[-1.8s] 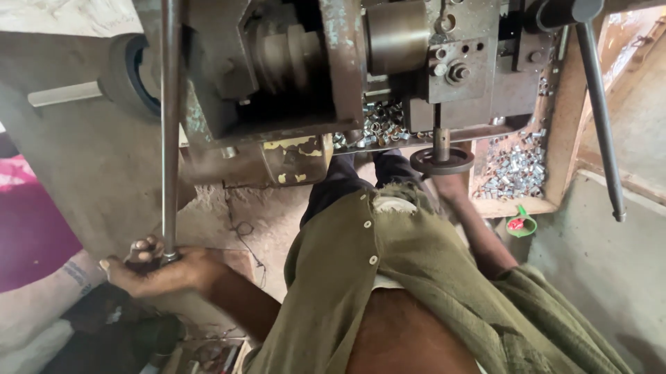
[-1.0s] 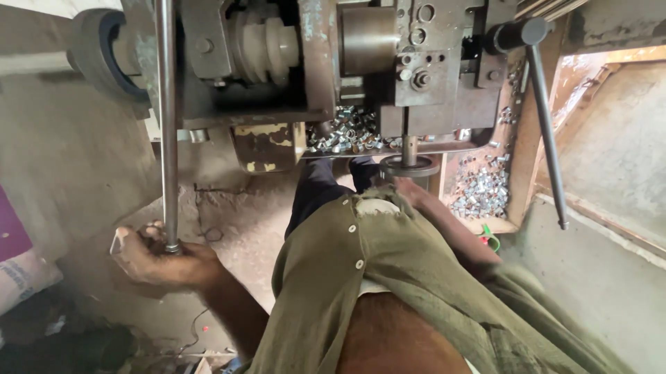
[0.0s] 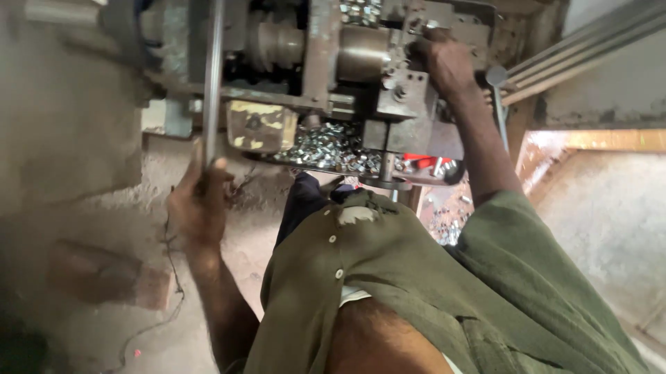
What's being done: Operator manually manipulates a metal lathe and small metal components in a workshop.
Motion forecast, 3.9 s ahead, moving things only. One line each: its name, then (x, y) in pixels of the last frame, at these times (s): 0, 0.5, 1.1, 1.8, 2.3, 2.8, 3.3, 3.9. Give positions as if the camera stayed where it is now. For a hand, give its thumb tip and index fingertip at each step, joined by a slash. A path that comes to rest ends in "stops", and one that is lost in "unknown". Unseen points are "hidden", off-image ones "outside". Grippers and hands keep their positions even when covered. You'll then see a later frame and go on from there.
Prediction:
long steel lathe lever: (213, 73) (168, 109) (168, 106) (162, 115) (163, 103) (305, 99) stops
small metal ferrule ring: hidden hidden (396, 130) (347, 169) (355, 158) (349, 156) (398, 154) (333, 156)
left hand: (221, 164)/(203, 146) (227, 152)/(207, 130) (242, 151)/(217, 125) (239, 156)/(223, 137) (251, 158)/(240, 149) (342, 173)/(336, 149) (393, 168)/(393, 141) (329, 172)/(327, 145)
right hand: (427, 53)/(420, 45) (513, 71)/(504, 93) (419, 128)/(411, 138) (359, 169)/(358, 171) (366, 163)/(363, 157) (358, 158)/(362, 157) (451, 163)/(440, 170) (425, 132)/(430, 131)

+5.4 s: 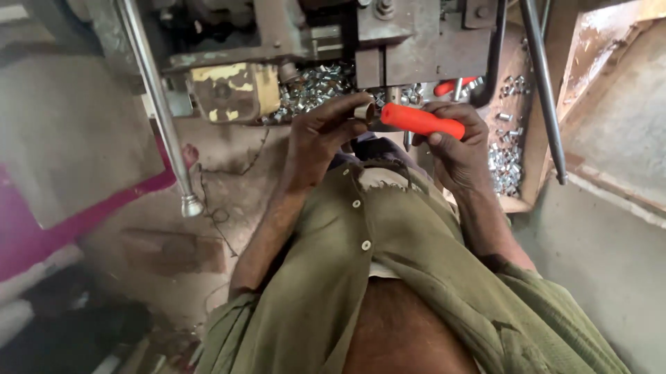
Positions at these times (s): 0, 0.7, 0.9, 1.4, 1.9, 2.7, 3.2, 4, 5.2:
long steel lathe lever: (154, 93) (154, 93) (154, 93) (154, 93) (154, 93) (154, 93) (154, 93) (154, 93) (87, 20)
small metal ferrule ring: (365, 111) (360, 119) (367, 122) (370, 132) (387, 144) (379, 160) (376, 159) (315, 137) hidden
red plastic handle: (423, 122) (404, 124) (409, 127) (409, 133) (387, 143) (398, 163) (391, 163) (461, 124) (425, 113)
left hand: (361, 129)/(362, 99) (356, 128)/(364, 105) (360, 128)/(367, 106) (374, 153)/(373, 106) (396, 169)/(391, 127) (383, 173)/(378, 147) (376, 169)/(372, 151) (325, 142)/(322, 127) (169, 156)/(135, 139)
right hand: (436, 137)/(442, 116) (407, 145)/(414, 123) (409, 146)/(416, 125) (411, 149)/(418, 123) (390, 158)/(385, 129) (388, 177)/(393, 150) (384, 176)/(389, 151) (462, 111)/(452, 114) outside

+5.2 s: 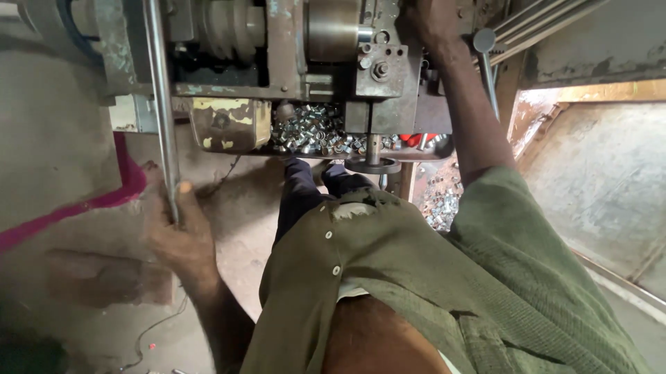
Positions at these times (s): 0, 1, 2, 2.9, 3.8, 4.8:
long steel lathe lever: (161, 93) (129, 149) (89, 109) (97, 100) (105, 111) (93, 116)
left hand: (182, 192)/(144, 175) (147, 200)/(158, 189) (5, 282)/(6, 246) (10, 294)/outside (6, 294)/(24, 271) (6, 305)/(15, 280)
right hand: (404, 6)/(409, 1) (436, 141)/(439, 141) (378, 192)/(390, 177) (391, 183)/(389, 183) (359, 195)/(355, 198) (420, 174)/(397, 195)

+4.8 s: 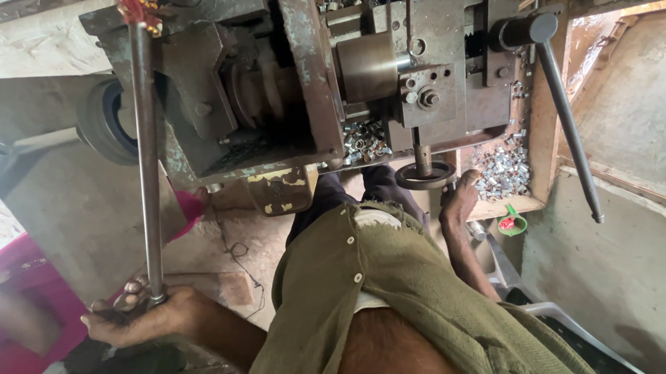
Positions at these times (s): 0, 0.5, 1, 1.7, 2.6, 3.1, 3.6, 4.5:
left hand: (90, 330)/(95, 304) (122, 311)/(89, 306) (103, 315)/(81, 306) (147, 279)/(98, 317) (83, 325)/(90, 298) (82, 327)/(90, 301) (159, 304)/(96, 310) (82, 327)/(88, 300)
right hand: (480, 173)/(452, 194) (467, 172)/(442, 194) (433, 199)/(422, 196) (401, 180)/(395, 171) (467, 174)/(438, 186) (469, 171)/(448, 194) (441, 178)/(433, 176) (434, 180)/(427, 172)

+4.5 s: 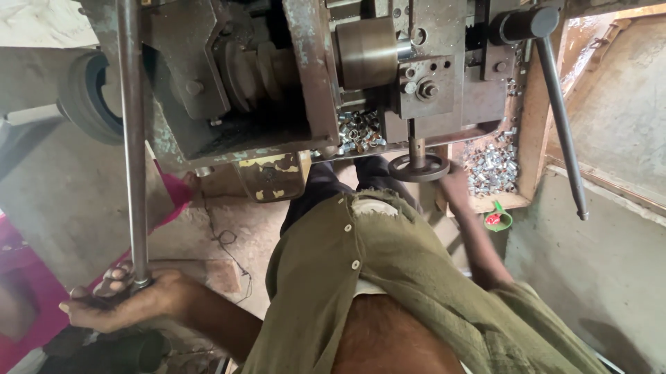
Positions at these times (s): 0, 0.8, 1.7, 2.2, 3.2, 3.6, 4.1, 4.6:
long steel lathe lever: (133, 135) (136, 138) (149, 139) (136, 136) (135, 138) (135, 137) (141, 134) (137, 138)
left hand: (72, 312)/(79, 285) (106, 311)/(77, 293) (137, 280)/(98, 304) (72, 309)/(85, 288) (74, 313)/(89, 289) (88, 314)/(81, 288) (128, 272)/(88, 305) (75, 310)/(89, 287)
right hand: (431, 175)/(424, 167) (466, 162)/(439, 184) (403, 171)/(403, 178) (428, 179)/(422, 175) (462, 165)/(440, 185) (425, 172)/(418, 174) (414, 167)/(408, 165) (403, 188)/(400, 168)

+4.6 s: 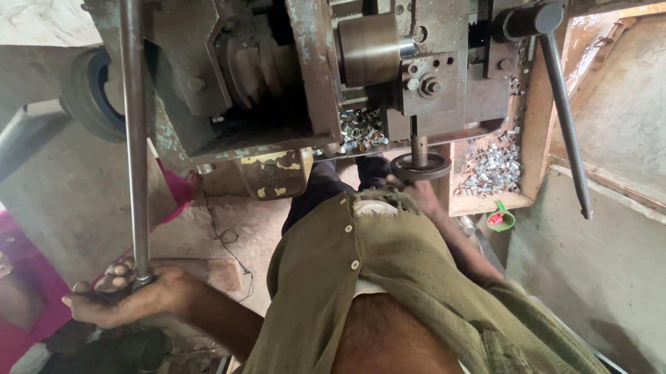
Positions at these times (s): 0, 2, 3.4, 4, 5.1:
long steel lathe lever: (136, 133) (138, 134) (137, 130) (154, 132) (136, 131)
left hand: (73, 305)/(87, 282) (79, 309)/(89, 280) (137, 277)/(82, 294) (144, 267)/(100, 292) (79, 304)/(89, 278)
right hand: (404, 186)/(401, 166) (421, 180)/(420, 166) (398, 166)/(400, 168) (417, 165)/(412, 162) (471, 159)/(447, 178)

